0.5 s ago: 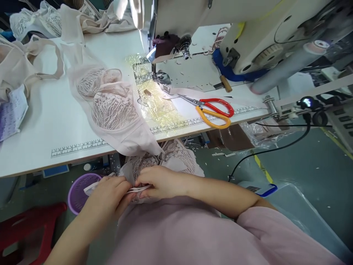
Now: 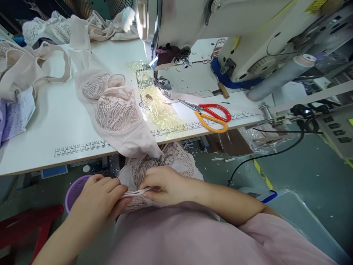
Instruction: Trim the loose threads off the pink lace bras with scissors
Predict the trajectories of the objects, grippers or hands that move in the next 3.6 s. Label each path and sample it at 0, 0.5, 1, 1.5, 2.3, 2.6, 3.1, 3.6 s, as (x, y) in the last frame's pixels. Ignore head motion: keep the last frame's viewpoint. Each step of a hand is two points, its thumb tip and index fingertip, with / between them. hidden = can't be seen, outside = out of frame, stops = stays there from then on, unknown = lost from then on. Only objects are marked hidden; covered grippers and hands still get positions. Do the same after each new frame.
pink lace bra: (135, 199) (131, 201) (124, 203) (128, 198) (126, 205) (119, 202) (142, 200) (149, 200)
left hand: (128, 196)/(125, 198) (101, 206)/(106, 206) (100, 209)/(109, 209) (99, 201)/(108, 201) (93, 213)/(98, 217) (89, 206)/(92, 202) (147, 205)/(147, 196) (136, 208)/(142, 204)
right hand: (144, 196)/(139, 193) (155, 193)/(151, 194) (156, 196)/(149, 197) (151, 199)/(151, 192) (154, 201)/(151, 201) (147, 207)/(147, 201) (148, 207)/(147, 201) (175, 188)/(168, 189)

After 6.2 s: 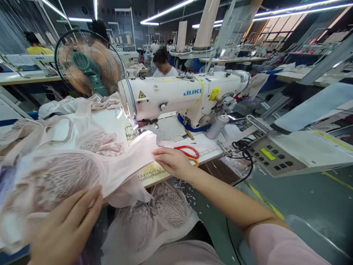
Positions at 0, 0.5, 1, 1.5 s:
pink lace bra: (72, 180) (95, 187) (98, 183) (95, 188)
left hand: (85, 208)/(100, 199) (106, 207)/(115, 199) (108, 209)/(115, 202) (101, 214)/(112, 202)
right hand: (158, 160)/(153, 162) (164, 173)/(161, 169) (166, 175)/(164, 175) (168, 187)/(165, 189)

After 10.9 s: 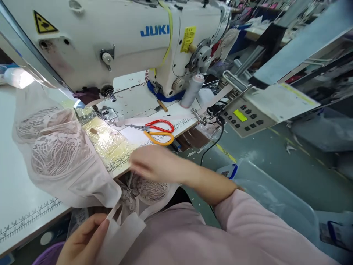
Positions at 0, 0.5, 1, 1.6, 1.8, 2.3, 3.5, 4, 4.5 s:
red and yellow handled scissors: (153, 130) (169, 159) (148, 225) (145, 225) (145, 225) (146, 216) (162, 188) (129, 227) (144, 220)
pink lace bra: (130, 225) (111, 240) (117, 236) (116, 235) (116, 236) (114, 231) (118, 227) (112, 248) (105, 249)
left hand: (108, 220)/(109, 220) (100, 224)/(101, 229) (104, 221)/(107, 228) (109, 218)/(108, 230) (109, 218)/(108, 230) (132, 236)/(134, 234) (112, 244)/(112, 253) (96, 264)/(97, 264) unknown
right hand: (134, 168)/(136, 169) (162, 173)/(162, 170) (150, 254)/(155, 230) (144, 260)/(154, 227) (141, 253)/(154, 228) (132, 259)/(143, 227) (147, 198)/(152, 193) (137, 233)/(133, 227) (145, 232)/(150, 221)

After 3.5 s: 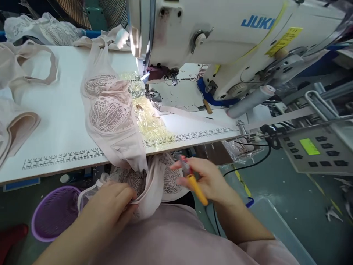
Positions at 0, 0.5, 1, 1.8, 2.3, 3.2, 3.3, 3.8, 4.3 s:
red and yellow handled scissors: (191, 179) (150, 196) (165, 198) (193, 175) (193, 173) (182, 188) (181, 188) (180, 189) (180, 184)
pink lace bra: (141, 191) (133, 205) (129, 203) (165, 196) (163, 190) (153, 193) (154, 193) (153, 194) (152, 196)
left hand: (135, 202)/(132, 208) (120, 210)/(117, 211) unknown
right hand: (175, 180)/(180, 178) (155, 204)/(154, 198) (163, 207)/(172, 200) (172, 188)/(182, 177) (168, 181)/(176, 173) (176, 211)/(186, 190) (178, 209)/(186, 190) (170, 199)/(185, 193) (171, 193)/(185, 190)

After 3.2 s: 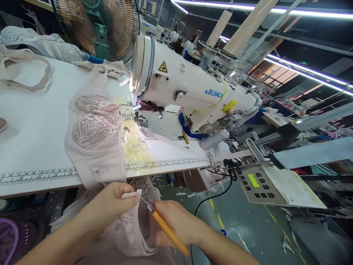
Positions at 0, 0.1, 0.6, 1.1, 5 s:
red and yellow handled scissors: (158, 219) (158, 218) (157, 220) (157, 214) (119, 240)
pink lace bra: (128, 225) (129, 225) (128, 227) (126, 229) (83, 239)
right hand: (150, 248)/(162, 221) (152, 246)/(162, 221) (145, 232)/(161, 225) (147, 225)/(161, 222) (116, 263)/(129, 245)

